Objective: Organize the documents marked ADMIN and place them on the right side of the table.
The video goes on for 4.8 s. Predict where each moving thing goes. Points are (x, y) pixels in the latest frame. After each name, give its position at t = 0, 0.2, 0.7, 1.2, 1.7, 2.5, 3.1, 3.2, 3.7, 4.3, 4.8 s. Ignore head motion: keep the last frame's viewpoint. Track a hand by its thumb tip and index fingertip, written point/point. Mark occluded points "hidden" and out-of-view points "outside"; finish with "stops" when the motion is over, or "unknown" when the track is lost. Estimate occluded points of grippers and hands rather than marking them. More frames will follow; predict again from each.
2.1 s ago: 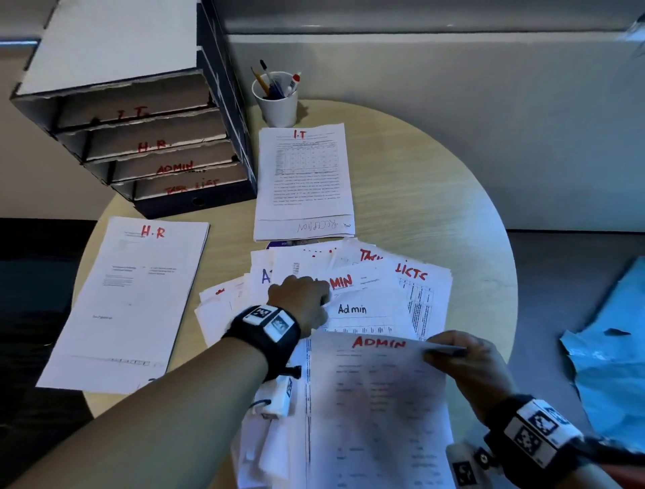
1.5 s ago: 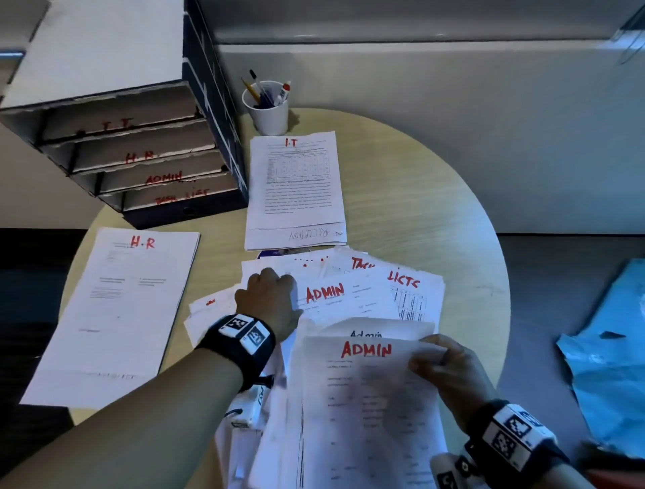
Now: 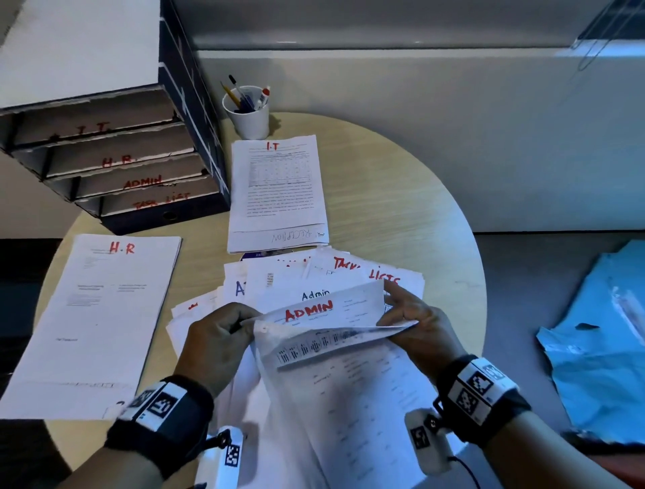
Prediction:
stack of papers marked ADMIN: (353, 393) (343, 392) (347, 413) (370, 427) (362, 422) (369, 409) (336, 360) (338, 351) (314, 300) (257, 121) (258, 308)
left hand: (257, 322)/(263, 324) (254, 327)/(263, 324) (267, 346)/(280, 337) (276, 326)/(285, 296) (283, 332)/(300, 317) (284, 330)/(298, 332) (291, 337)/(286, 321) (281, 341)/(275, 341) (290, 281)/(306, 283) (165, 203)/(179, 179) (196, 304)/(196, 262)
right hand: (379, 332)/(379, 330) (370, 325)/(371, 326) (386, 350)/(390, 347) (410, 356)/(413, 306) (396, 351)/(402, 347) (399, 349)/(401, 321) (383, 294)/(395, 277) (388, 291)/(402, 271) (329, 295)/(306, 267) (332, 239)/(336, 224) (312, 316)/(326, 287)

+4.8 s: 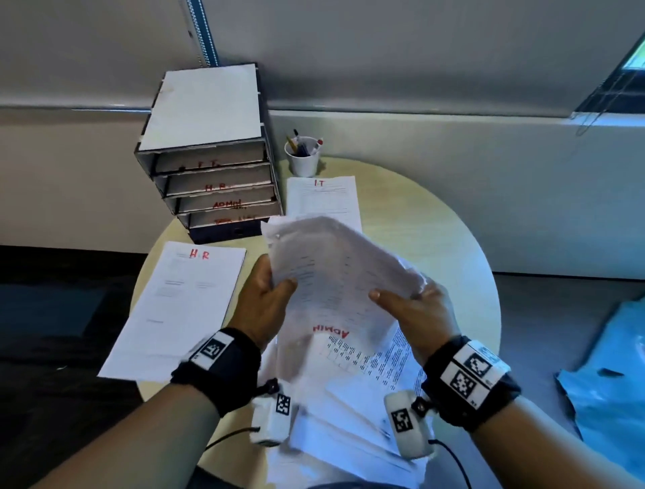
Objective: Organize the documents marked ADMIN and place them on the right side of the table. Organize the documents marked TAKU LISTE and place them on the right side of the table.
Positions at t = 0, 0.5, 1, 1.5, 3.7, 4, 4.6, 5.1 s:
stack of papers marked ADMIN: (333, 287) (334, 288) (333, 285) (338, 280) hidden (400, 216) stops
stack of papers marked TASKS LISTS: (373, 368) (373, 368) (373, 368) (373, 368) (373, 368) (369, 364) (358, 354) (338, 360)
left hand: (293, 280)/(293, 254) (282, 281)/(290, 268) stops
right hand: (370, 295)/(380, 278) (376, 296)/(381, 297) (371, 290)/(376, 280) (376, 285)/(381, 278) unknown

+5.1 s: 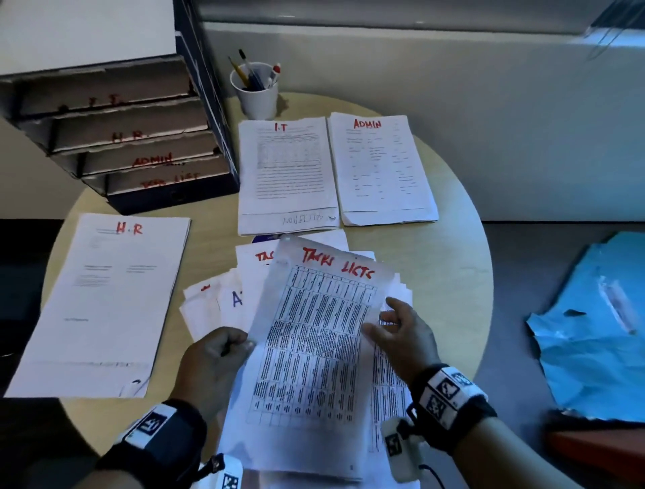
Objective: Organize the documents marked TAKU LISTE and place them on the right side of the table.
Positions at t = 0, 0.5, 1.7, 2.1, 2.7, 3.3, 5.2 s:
stack of papers marked TASKS LISTS: (310, 355) (314, 367) (314, 380) (312, 380) (316, 381) (315, 388) (370, 410)
left hand: (250, 347)/(251, 350) (248, 363)/(246, 360) (264, 303)/(251, 312) (264, 307)/(256, 312) (266, 306)/(260, 306) (245, 314)/(256, 293) (283, 333)/(305, 322)
right hand: (364, 325)/(384, 299) (368, 314)/(375, 319) (368, 295)/(367, 269) (362, 303)/(365, 279) (367, 285)/(363, 270) (376, 328)/(377, 323) unknown

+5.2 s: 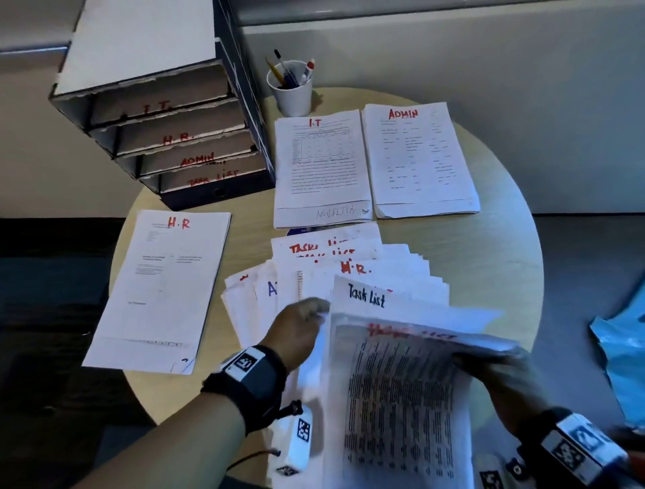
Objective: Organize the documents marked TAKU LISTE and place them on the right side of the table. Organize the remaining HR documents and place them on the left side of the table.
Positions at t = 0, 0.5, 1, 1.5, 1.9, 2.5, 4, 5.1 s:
stack of papers marked TASKS LISTS: (401, 403) (398, 411) (395, 420) (379, 384) (335, 315) (304, 212) (507, 391) (472, 310)
left hand: (315, 322)/(336, 313) (331, 299)/(318, 284) (315, 346)/(324, 348) (339, 331)/(338, 316) (298, 296)/(293, 300) (222, 253)/(228, 225) (451, 324)/(477, 311) (395, 404)/(396, 390)

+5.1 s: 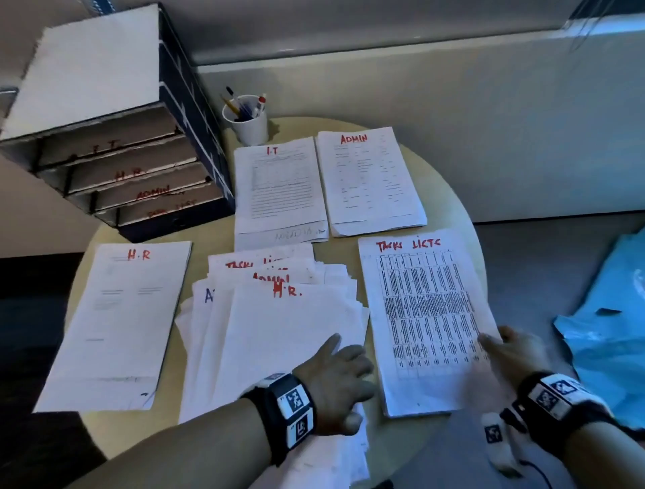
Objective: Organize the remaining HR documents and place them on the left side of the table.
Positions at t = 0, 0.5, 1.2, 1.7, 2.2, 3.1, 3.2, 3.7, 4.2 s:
stack of H.R. papers with blank top sheet: (282, 348) (287, 375) (283, 395) (311, 409) (293, 421) (270, 424) (272, 423) (270, 424) (283, 424)
left hand: (351, 417)/(353, 403) (248, 348)/(229, 333) (215, 340)/(236, 340) (247, 328)/(236, 319) (226, 327)/(217, 323) (239, 306)/(237, 275) (238, 303)/(241, 277) (248, 308)/(250, 293) (225, 353)/(230, 356)
right hand: (481, 338)/(483, 341) (311, 382)/(322, 341) (339, 355)/(335, 343) (344, 399)/(360, 375) (336, 402)/(334, 390) (333, 402)/(335, 392) (332, 403)/(335, 394) (331, 403)/(331, 386) (337, 385)/(347, 380)

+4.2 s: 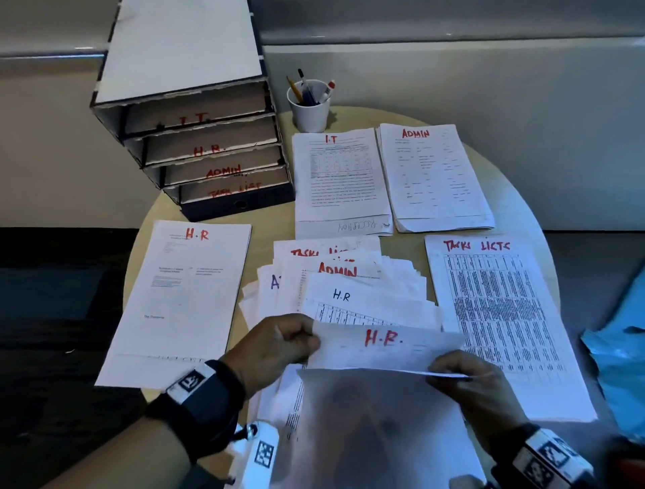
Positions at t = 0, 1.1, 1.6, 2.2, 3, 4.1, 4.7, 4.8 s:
stack of H.R. papers with blank top sheet: (383, 418) (369, 429) (371, 430) (389, 414) (384, 421) (375, 398) (365, 387) (377, 381)
left hand: (315, 342)/(323, 345) (339, 317)/(343, 286) (334, 319)/(337, 286) (323, 333)/(318, 330) (327, 303)/(335, 276) (284, 295)/(291, 296) (285, 298)/(288, 302) (274, 306)/(282, 299)
right hand: (423, 383)/(435, 379) (431, 397)/(422, 396) (432, 394)/(425, 396) (432, 387)/(445, 340) (422, 399)/(427, 381) (404, 351)/(408, 339) (399, 324)/(403, 327) (416, 333)/(419, 330)

